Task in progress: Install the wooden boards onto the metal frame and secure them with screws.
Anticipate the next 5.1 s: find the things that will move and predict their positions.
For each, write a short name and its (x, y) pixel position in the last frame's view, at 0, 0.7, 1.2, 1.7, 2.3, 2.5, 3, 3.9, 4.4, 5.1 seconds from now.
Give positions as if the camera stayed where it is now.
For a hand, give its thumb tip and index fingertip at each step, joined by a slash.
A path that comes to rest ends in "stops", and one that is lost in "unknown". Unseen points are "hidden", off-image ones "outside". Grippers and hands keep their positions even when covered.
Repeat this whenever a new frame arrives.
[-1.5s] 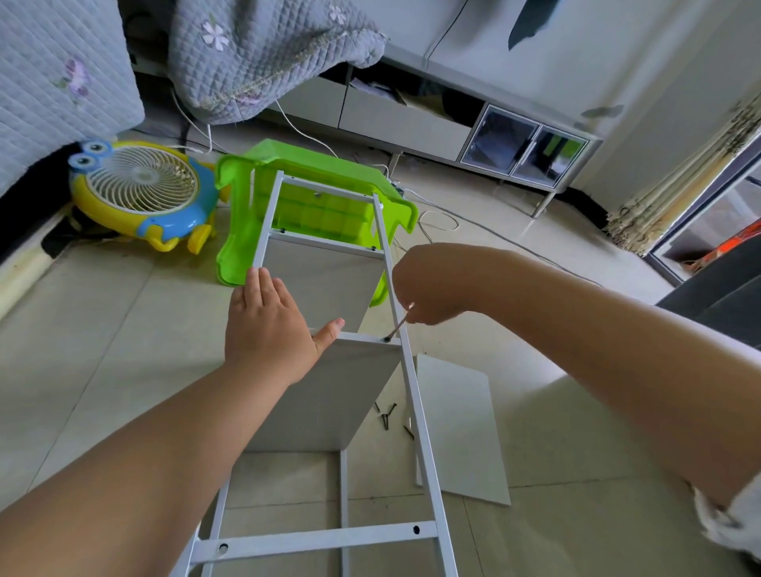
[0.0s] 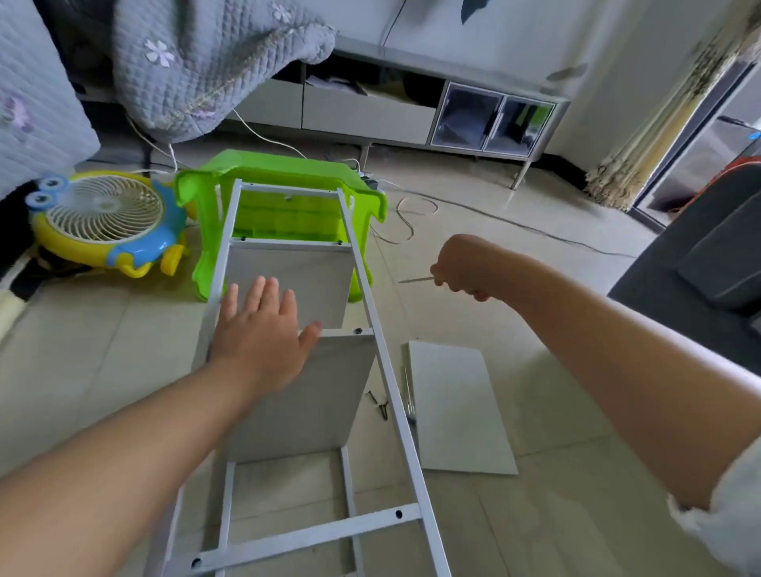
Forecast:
clear-handled screwdriver: (424, 278) (389, 446) (391, 466) stops
small black screw: (385, 406) (385, 406) (385, 406) (388, 414) (396, 363) (393, 320) (302, 283) (257, 325) (229, 337) (231, 326)
left hand: (319, 315)/(287, 280) (381, 301)/(373, 271) (378, 298)/(371, 267) (379, 299)/(374, 267) (384, 292)/(370, 263) (335, 326)/(328, 299) (238, 314)/(250, 307) (214, 345)/(219, 337) (193, 340)/(223, 294) (210, 325)/(218, 277)
right hand: (442, 274)/(448, 283) (402, 470)/(394, 464) (394, 406)/(389, 409) (394, 415)/(388, 416) (405, 362)/(394, 355) (401, 322)/(391, 314) (310, 279)/(306, 281) (261, 312)/(252, 308) (238, 327)/(227, 327) (321, 303)/(312, 297)

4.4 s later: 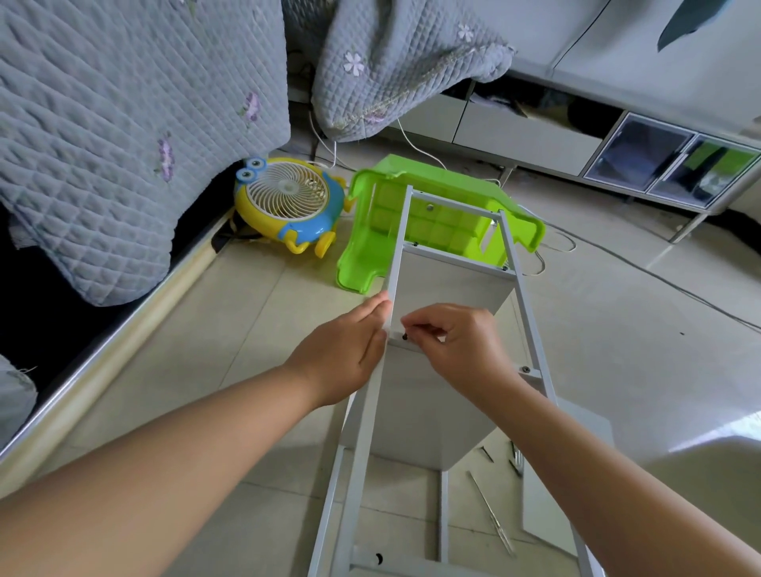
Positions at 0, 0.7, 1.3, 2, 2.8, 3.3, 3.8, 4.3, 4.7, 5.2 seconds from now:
clear-handled screwdriver: (491, 514) (491, 514) (491, 514) (478, 501) (555, 298) (482, 314) (471, 293) (449, 290) (439, 291) (436, 298)
left hand: (387, 331)/(398, 291) (391, 319)/(398, 275) (493, 369)/(489, 319) (465, 346)/(479, 330) (422, 333)/(435, 335) (454, 323)/(458, 277) (404, 359)/(399, 289) (398, 354)/(402, 288) stops
right hand: (413, 328)/(400, 324) (492, 325)/(480, 316) (544, 357)/(531, 332) (517, 536)/(513, 547) (564, 292)/(571, 300) (500, 312)/(500, 307) (505, 279)/(498, 285) (486, 248)/(473, 255) (470, 246)/(457, 254) (461, 254)/(452, 261)

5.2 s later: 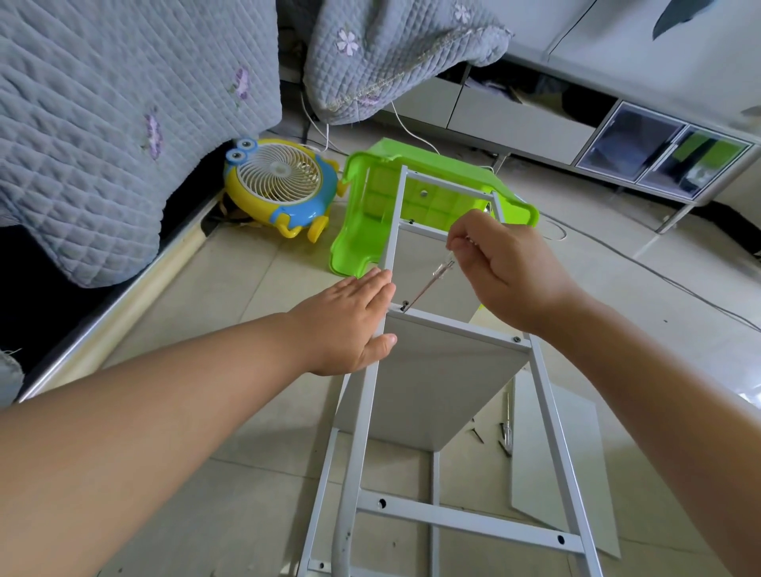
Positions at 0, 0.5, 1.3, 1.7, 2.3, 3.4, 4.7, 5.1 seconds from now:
clear-handled screwdriver: (434, 280) (437, 273) (431, 272) (432, 271) (441, 266) (432, 256) (442, 257) (440, 259)
right hand: (461, 234)/(451, 242) (475, 222)/(463, 234) (458, 225)/(446, 234) (419, 227)/(469, 249) (435, 234)/(468, 250) (435, 232)/(442, 256) (443, 253)/(455, 270) (418, 237)/(421, 239)

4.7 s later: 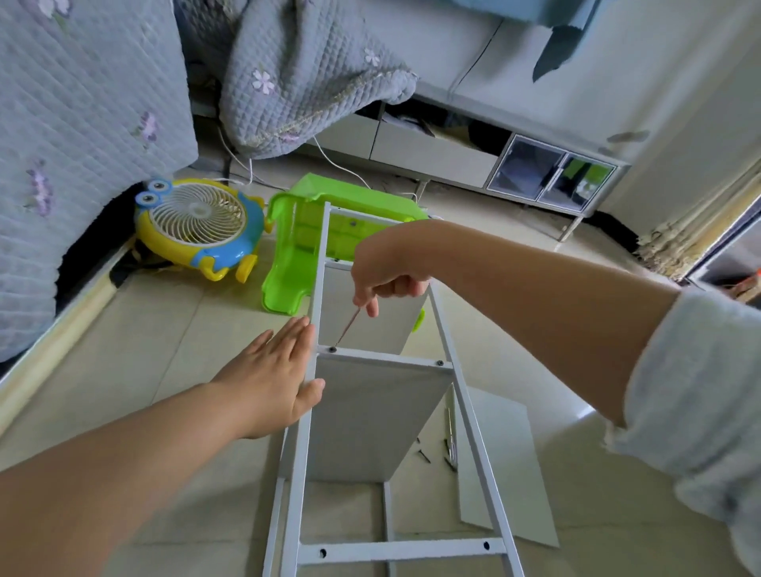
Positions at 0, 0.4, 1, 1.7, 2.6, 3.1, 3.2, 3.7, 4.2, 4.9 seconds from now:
clear-handled screwdriver: (356, 314) (347, 316) (354, 315) (359, 314) (433, 271) (470, 265) (464, 255) (441, 252) (444, 258) (434, 255)
left hand: (322, 383)/(316, 314) (320, 371)/(312, 313) (319, 371)/(310, 314) (318, 375)/(310, 317) (338, 330)/(321, 295) (365, 279)/(352, 249) (366, 276)/(351, 241) (362, 281)/(339, 246) (367, 289)/(338, 250) (365, 288)/(333, 248)
right hand: (366, 297)/(377, 313) (338, 288)/(342, 287) (358, 287)/(380, 293) (374, 285)/(359, 313) (450, 265)/(450, 270) (486, 260)/(473, 258) (477, 253)/(467, 249) (457, 240)/(445, 239) (457, 242)/(444, 245) (439, 235)/(445, 247)

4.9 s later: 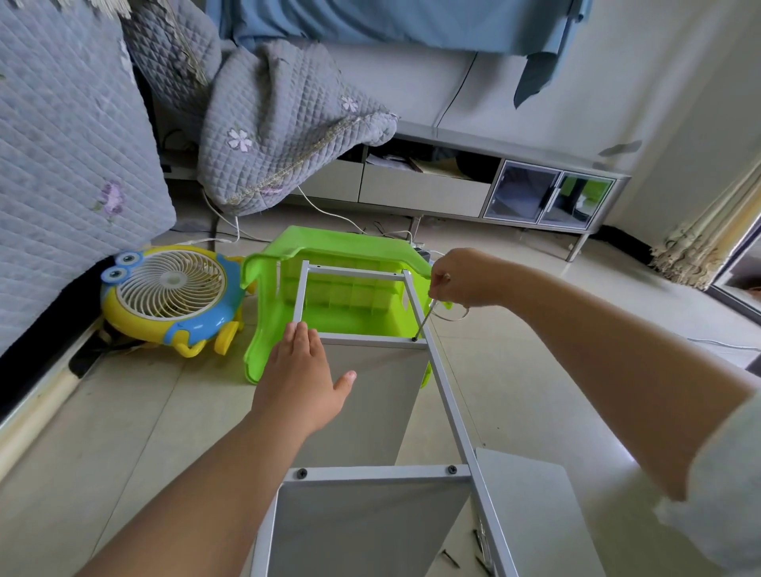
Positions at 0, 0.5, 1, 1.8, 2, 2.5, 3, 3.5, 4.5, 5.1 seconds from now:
clear-handled screwdriver: (429, 312) (424, 305) (422, 308) (431, 315) (432, 315) (429, 314) (331, 304) (323, 312) stops
left hand: (350, 361)/(309, 315) (350, 360)/(307, 318) (348, 358)/(303, 321) (341, 357)/(302, 322) (341, 357)/(302, 322) (316, 347)/(286, 327) (303, 349)/(287, 324) (303, 353)/(284, 323) stops
right hand: (432, 289)/(442, 301) (421, 270)/(440, 284) (413, 267)/(426, 279) (442, 285)/(458, 295) (439, 288)/(445, 295) (436, 283)/(456, 304) (342, 286)/(336, 289) (331, 287)/(328, 295) (323, 275)/(329, 279) (324, 277)/(341, 287)

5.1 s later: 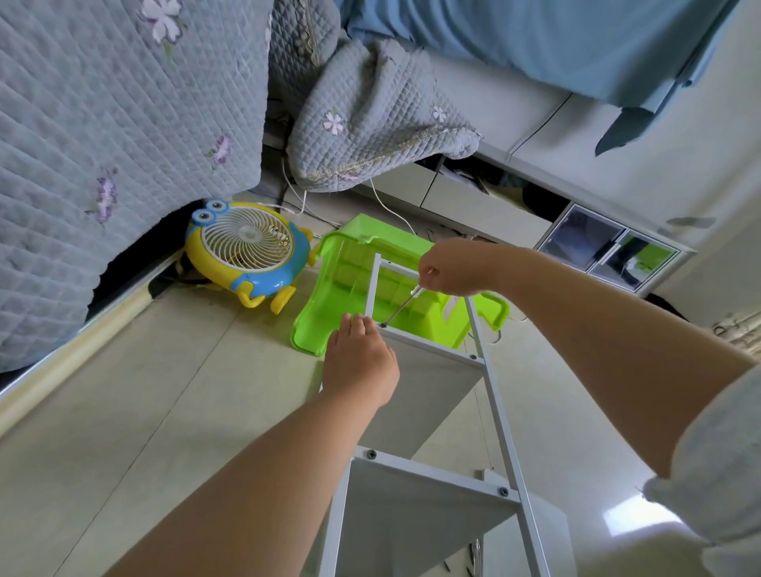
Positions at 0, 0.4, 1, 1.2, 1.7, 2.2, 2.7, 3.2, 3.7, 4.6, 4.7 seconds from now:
clear-handled screwdriver: (407, 301) (402, 304) (406, 304) (407, 302) (476, 303) (583, 557) outside outside stops
white wooden board: (535, 533) (535, 533) (535, 533) (535, 533) (535, 533) (535, 533) (535, 533) (535, 533) outside outside outside
left hand: (375, 335)/(361, 305) (375, 336)/(360, 307) (375, 335)/(362, 306) (376, 335)/(362, 308) (377, 340)/(360, 312) (407, 358)/(388, 320) (525, 484)/(496, 443) (561, 532)/(535, 491) outside outside outside
right hand: (419, 270)/(426, 282) (405, 274)/(419, 283) (415, 283)/(437, 292) (414, 268)/(427, 284) (483, 296)/(485, 314) (614, 565)/(592, 562) outside outside outside outside outside

